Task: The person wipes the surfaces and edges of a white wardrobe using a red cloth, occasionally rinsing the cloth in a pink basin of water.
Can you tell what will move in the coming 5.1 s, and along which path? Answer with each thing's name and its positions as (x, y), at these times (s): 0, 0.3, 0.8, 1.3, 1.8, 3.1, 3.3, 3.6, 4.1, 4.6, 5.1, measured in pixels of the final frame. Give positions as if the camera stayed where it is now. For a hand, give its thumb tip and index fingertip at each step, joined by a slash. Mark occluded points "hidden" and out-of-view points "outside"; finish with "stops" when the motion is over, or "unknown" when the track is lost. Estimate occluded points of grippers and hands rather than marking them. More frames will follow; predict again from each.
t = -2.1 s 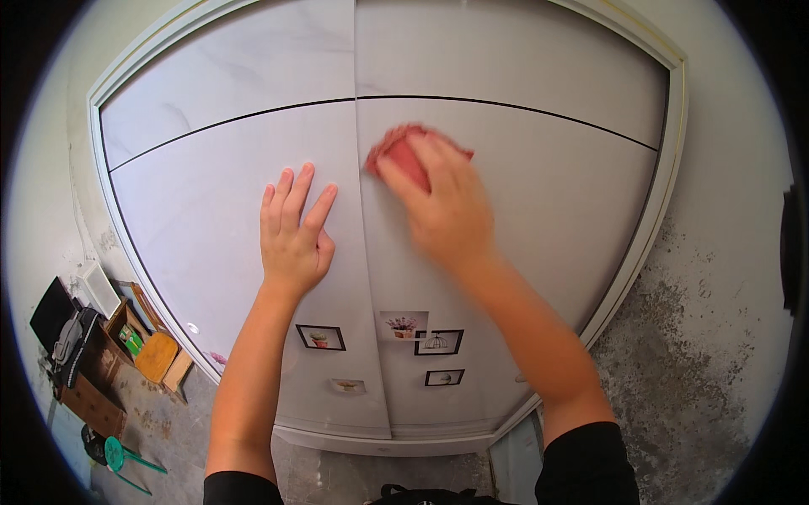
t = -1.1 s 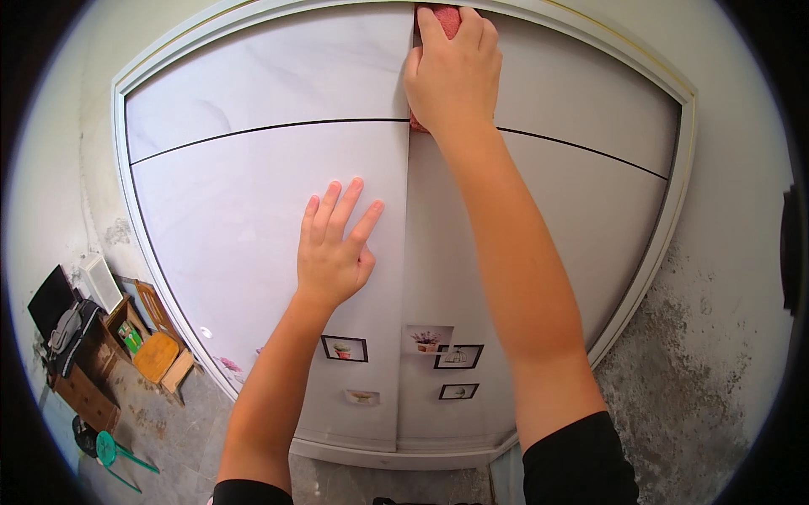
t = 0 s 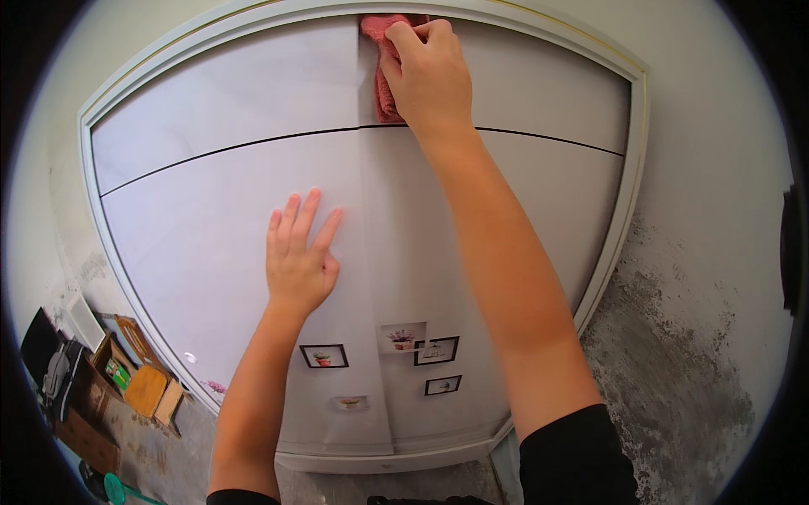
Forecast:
red cloth: (384, 53) (496, 62) (586, 93) (583, 91) (378, 44) (459, 53) (488, 56) (530, 55) (604, 108) (606, 91) (606, 114)
left hand: (313, 249)/(336, 210) (307, 249)/(328, 208) (305, 250)/(329, 208) (309, 252)/(333, 209) (316, 251)/(338, 210) (392, 197)/(400, 151) (472, 100)/(468, 58) (534, 67)/(518, 42) (595, 114)/(609, 83) (608, 97)/(617, 77) (594, 118)/(611, 102)
right hand: (391, 51)/(397, 46) (499, 52)/(510, 51) (592, 85)/(601, 80) (593, 81)/(603, 77) (378, 48)/(378, 27) (467, 82)/(456, 44) (496, 87)/(489, 51) (523, 103)/(523, 75) (619, 160)/(631, 139) (606, 173)/(621, 152) (611, 174)/(626, 158)

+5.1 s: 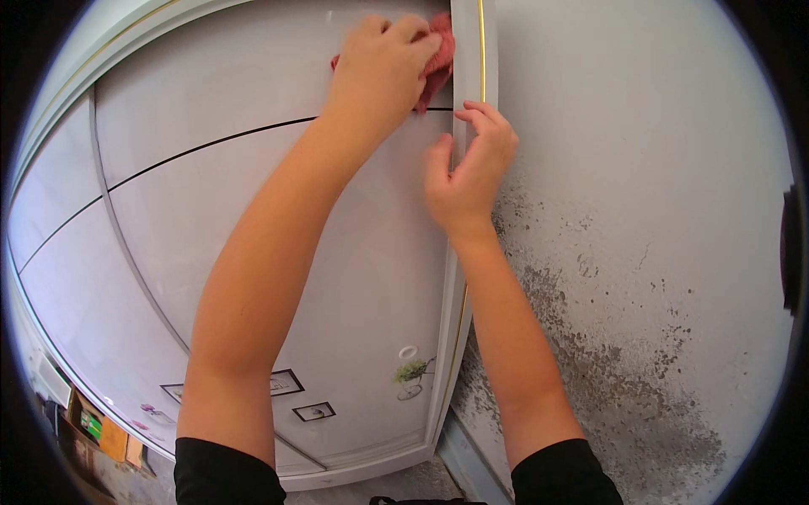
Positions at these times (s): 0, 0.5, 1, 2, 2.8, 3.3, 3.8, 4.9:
red cloth: (430, 58) (428, 122) (419, 17) (384, 21) (133, 84) (140, 77) (195, 45) (390, 21)
left hand: (412, 69)/(434, 39) (421, 129)/(434, 106) (423, 27)/(386, 5) (368, 55)/(376, 29) (133, 127)/(132, 95) (169, 100)/(156, 73) (230, 61)/(223, 31) (397, 55)/(407, 34)
right hand: (447, 141)/(463, 111) (488, 141)/(494, 125) (478, 144)/(484, 129) (482, 143)/(486, 129) (495, 138)/(500, 126) (495, 139)/(501, 128) (481, 142)/(483, 130) (467, 144)/(471, 131)

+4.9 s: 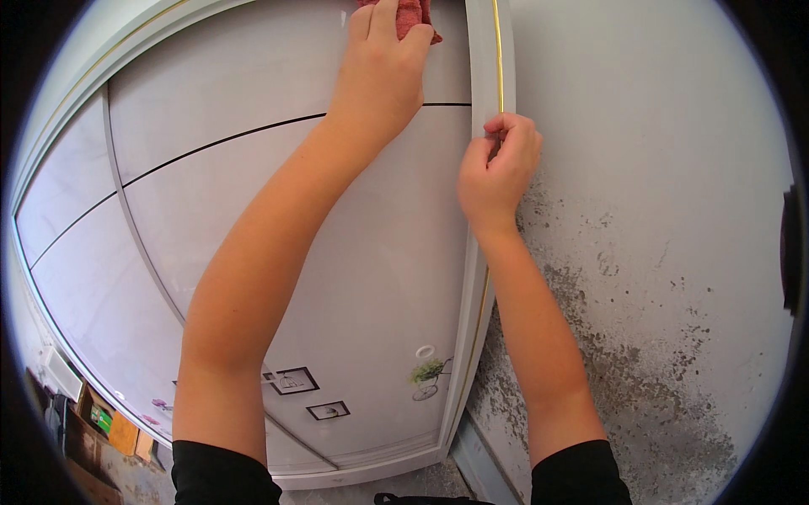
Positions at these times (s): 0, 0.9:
red cloth: (406, 16) (448, 11)
left hand: (414, 50)/(423, 30) (452, 52)/(448, 1)

